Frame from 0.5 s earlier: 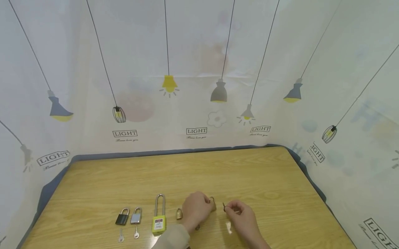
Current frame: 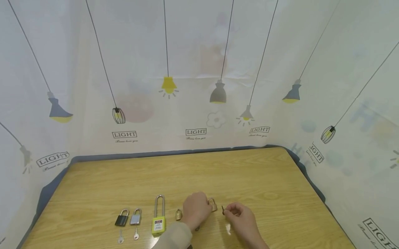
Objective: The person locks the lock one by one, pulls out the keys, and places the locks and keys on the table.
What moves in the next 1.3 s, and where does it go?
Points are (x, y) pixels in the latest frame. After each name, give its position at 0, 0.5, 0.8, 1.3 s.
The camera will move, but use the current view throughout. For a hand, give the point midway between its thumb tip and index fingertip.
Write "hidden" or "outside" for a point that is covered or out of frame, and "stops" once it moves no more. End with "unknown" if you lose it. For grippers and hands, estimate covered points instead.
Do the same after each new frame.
small metal key: (223, 210) (223, 211) (222, 214) (216, 219)
left hand: (207, 204) (206, 203) (207, 203) (198, 196)
right hand: (223, 206) (223, 208) (222, 211) (217, 216)

